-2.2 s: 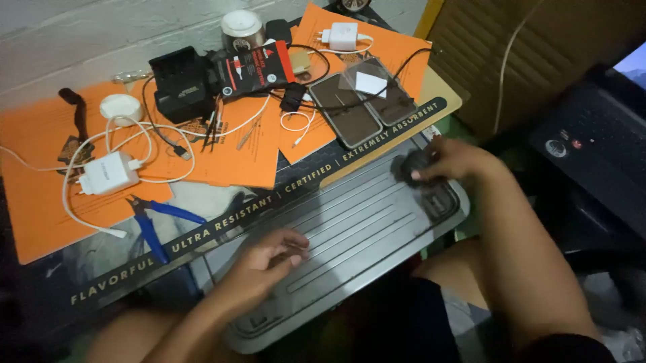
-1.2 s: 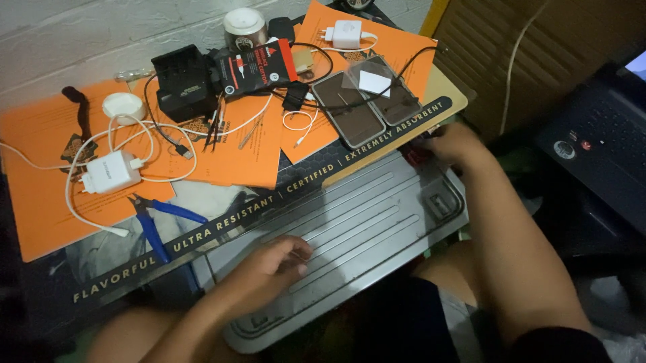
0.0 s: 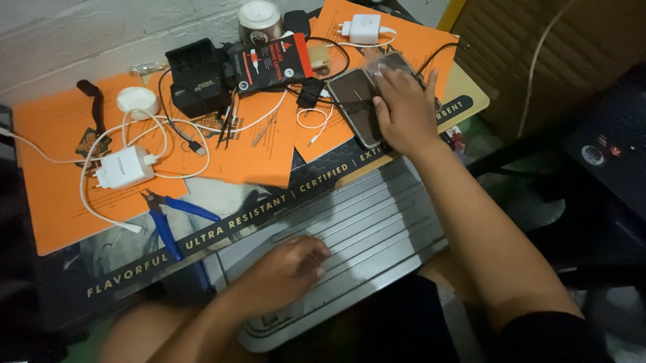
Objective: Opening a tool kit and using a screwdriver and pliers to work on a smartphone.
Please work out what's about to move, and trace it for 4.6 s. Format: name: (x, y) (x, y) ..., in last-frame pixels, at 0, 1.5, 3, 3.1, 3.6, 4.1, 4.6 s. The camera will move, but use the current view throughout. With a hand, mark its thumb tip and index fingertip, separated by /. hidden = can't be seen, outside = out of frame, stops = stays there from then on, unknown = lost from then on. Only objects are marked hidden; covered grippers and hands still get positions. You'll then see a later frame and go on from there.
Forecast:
hinged gray tool case: (370, 104) (370, 104) (377, 104) (378, 102) (394, 110) (427, 126) (444, 130)
small clear plastic bag with white card: (382, 69) (448, 154) stops
left hand: (321, 268)/(328, 258) (318, 284)/(325, 263) (302, 276)/(315, 272) (300, 276)/(314, 271) (307, 276)/(314, 271) (313, 277)/(318, 282) (308, 277)/(316, 278)
right hand: (377, 98)/(375, 78) (456, 143)/(458, 144) (382, 110)/(417, 87) (385, 115)/(417, 91) (405, 115)/(428, 94) (439, 126)/(462, 106) (469, 129)/(473, 122)

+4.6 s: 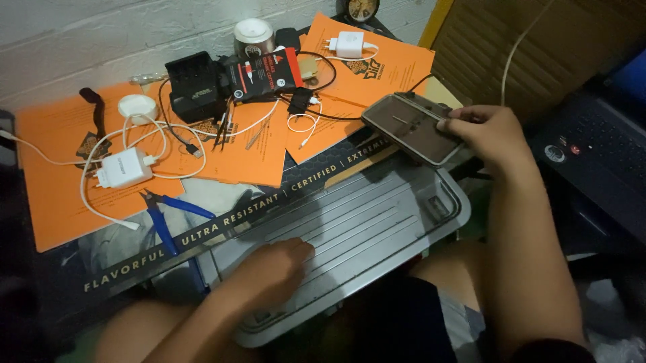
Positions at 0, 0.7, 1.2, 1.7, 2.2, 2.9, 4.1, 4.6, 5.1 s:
hinged gray tool case: (417, 126) (286, 201) (271, 205) (289, 210) (292, 220) (287, 219) (292, 221) (286, 221) (276, 213)
small metal screwdriver bit: hidden hidden (360, 144) hidden hidden (291, 237) hidden (289, 252) (284, 245)
left hand: (299, 267)/(307, 269) (252, 209)/(260, 185) (216, 206)/(235, 190) (235, 210)/(254, 200) (261, 210)/(265, 205) (252, 211)/(261, 208) (259, 207)/(269, 203) (246, 209)/(268, 204) (236, 204)/(253, 195)
right hand: (441, 127)/(445, 121) (307, 212)/(316, 174) (369, 140)/(373, 123) (361, 137)/(358, 131) (292, 237)/(283, 239) (300, 250)/(296, 255) (292, 264)/(297, 265) (297, 271)/(287, 266) (302, 260)/(292, 259)

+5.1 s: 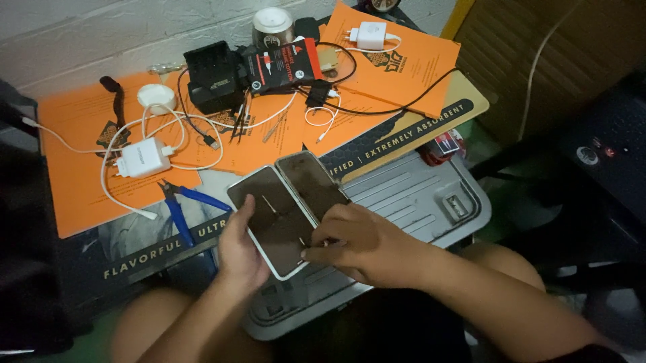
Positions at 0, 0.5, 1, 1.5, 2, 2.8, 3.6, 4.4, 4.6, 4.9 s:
hinged gray tool case: (292, 208) (176, 175) (111, 173) (142, 181) (262, 214) (312, 233) (317, 236) stops
small metal screwdriver bit: (302, 242) (198, 208) (144, 199) (168, 208) (264, 249) (307, 273) stops
thin silver screwdriver: (274, 129) (274, 129) (274, 129) (281, 128) (294, 125) (287, 172) (286, 184) (282, 207) (282, 215) (280, 217)
left hand: (253, 198)/(269, 189) (112, 182)/(133, 163) (43, 195)/(59, 167) (63, 180)/(89, 166) (218, 197)/(233, 192) (269, 204)/(282, 200) (271, 205)/(291, 199) (270, 208)/(291, 207) (268, 208)/(290, 203) (268, 210)/(285, 201)
right hand: (320, 258)/(310, 257) (342, 177)/(333, 160) (312, 162)/(307, 147) (270, 140)/(268, 138) (295, 125)/(299, 107) (286, 175)/(278, 152) (284, 180)/(277, 158) (282, 197)/(273, 178) (277, 204)/(269, 186) (275, 205)/(268, 187)

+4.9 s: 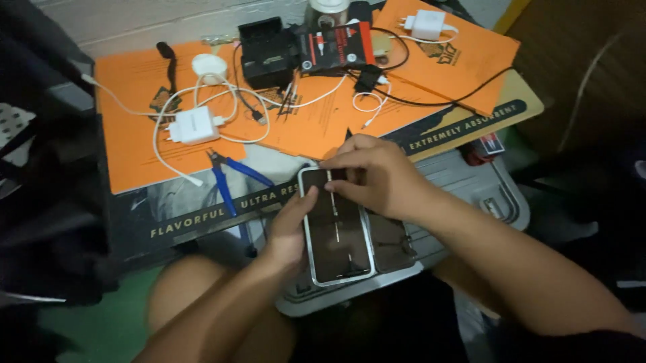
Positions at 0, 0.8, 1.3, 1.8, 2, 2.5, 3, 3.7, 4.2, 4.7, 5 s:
hinged gray tool case: (358, 222) (357, 219) (356, 221) (290, 171) (221, 148) (203, 139) (258, 147) (326, 186) (364, 219) stops
small metal screwdriver bit: (349, 259) (349, 256) (349, 257) (294, 208) (237, 181) (224, 167) (270, 178) (327, 219) (354, 260) stops
thin silver screwdriver: (332, 196) (334, 209) (333, 208) (258, 164) (186, 151) (169, 144) (228, 146) (298, 170) (341, 204) stops
black screwdriver with yellow cap: hidden hidden hidden hidden hidden hidden (311, 71) (378, 84) (354, 152) (353, 157) (359, 147)
left hand: (317, 188)/(330, 182) (312, 187)/(326, 180) (306, 184)/(324, 183) (238, 155)/(255, 141) (158, 148)/(175, 131) (139, 139)/(148, 116) (197, 145)/(220, 124) (274, 164)/(305, 158) (318, 190)/(337, 186) (319, 185)/(334, 177) (316, 185)/(334, 180)
right hand: (329, 183)/(324, 164) (327, 199)/(322, 187) (328, 205)/(326, 197) (367, 121)/(365, 109) (367, 125)/(362, 106) (344, 110)/(336, 97) (328, 78)/(328, 75) (372, 89)/(370, 81) (353, 167)/(345, 131) (355, 176)/(346, 136) (357, 166)/(353, 122)

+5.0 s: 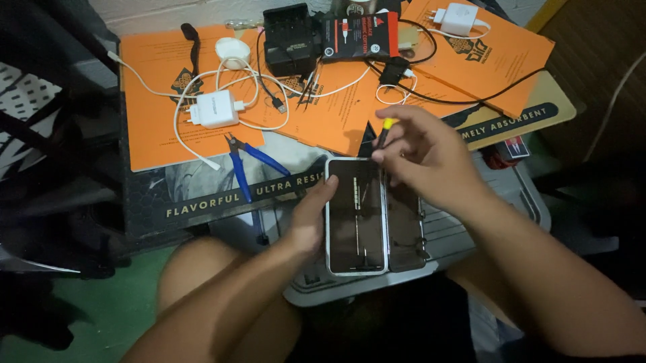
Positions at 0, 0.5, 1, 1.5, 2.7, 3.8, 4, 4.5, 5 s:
hinged gray tool case: (378, 215) (380, 219) (381, 221) (377, 229) (346, 204) (367, 216) stops
small metal screwdriver bit: (365, 254) (368, 259) (368, 259) (366, 263) (330, 241) (346, 253) stops
thin silver screwdriver: (356, 198) (360, 206) (361, 207) (362, 208) (314, 181) (340, 198) (340, 198) (341, 197) (336, 195)
black screwdriver with yellow cap: (382, 140) (357, 176) (355, 199) (357, 207) (306, 182) (333, 195) (333, 196) (333, 197) (328, 195)
black tweezers: (306, 89) (306, 89) (306, 89) (306, 89) (412, 126) (393, 183) (388, 192) (384, 208) (378, 212)
left hand: (332, 177)/(351, 173) (338, 183)/(355, 181) (344, 179)/(367, 182) (345, 189)/(352, 188) (296, 178)/(321, 178) (320, 200)/(330, 195) (320, 189)/(336, 186) (320, 188)/(341, 188) (317, 185)/(339, 182)
right hand: (378, 160)/(378, 114) (358, 186)/(354, 147) (352, 198)/(347, 172) (345, 118)/(337, 103) (423, 118)/(418, 116) (397, 184)/(394, 150) (396, 185)/(386, 158) (394, 201)/(384, 164) (385, 203)/(377, 164)

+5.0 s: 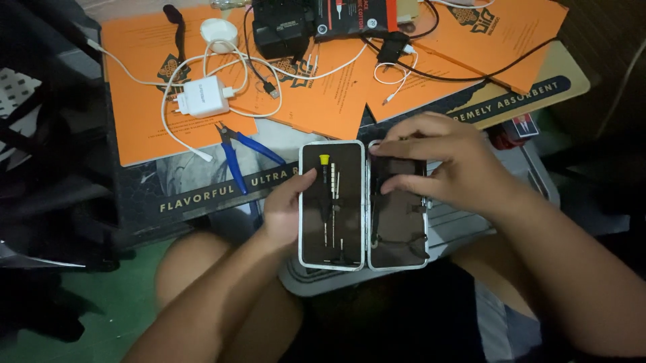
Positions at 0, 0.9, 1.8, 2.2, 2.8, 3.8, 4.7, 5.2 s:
hinged gray tool case: (364, 206) (363, 204) (363, 193) (367, 196) (364, 192) (346, 186) (348, 187) (348, 192)
small metal screwdriver bit: (341, 244) (342, 242) (353, 232) (354, 234) (352, 230) (336, 227) stops
thin silver screwdriver: (333, 184) (332, 183) (334, 178) (338, 178) (335, 175) (314, 170) (321, 171) (320, 174)
black screwdriver with yellow cap: (325, 184) (324, 183) (327, 178) (331, 178) (328, 176) (305, 172) (313, 172) (312, 176)
black tweezers: (376, 202) (376, 204) (376, 187) (379, 188) (376, 184) (359, 180) (366, 177) (367, 187)
black tweezers with white tips: (312, 56) (312, 56) (312, 56) (307, 57) outside (442, 114) (426, 138) (433, 134)
long white charging cable: (328, 73) (328, 73) (328, 73) (328, 73) (293, 32) (327, 105) stops
left hand: (312, 174)/(336, 170) (309, 175)/(330, 170) (316, 172)/(330, 172) (320, 171)/(334, 172) (314, 169)/(339, 167) (284, 170)/(306, 168) (290, 177)/(300, 165) (292, 171)/(324, 174)
right hand: (382, 192)/(373, 152) (384, 194)/(375, 154) (358, 75)/(339, 59) (322, 60)/(318, 47) (322, 33)/(322, 37) (447, 118)/(460, 91) (430, 144)/(438, 110) (435, 142)/(435, 105)

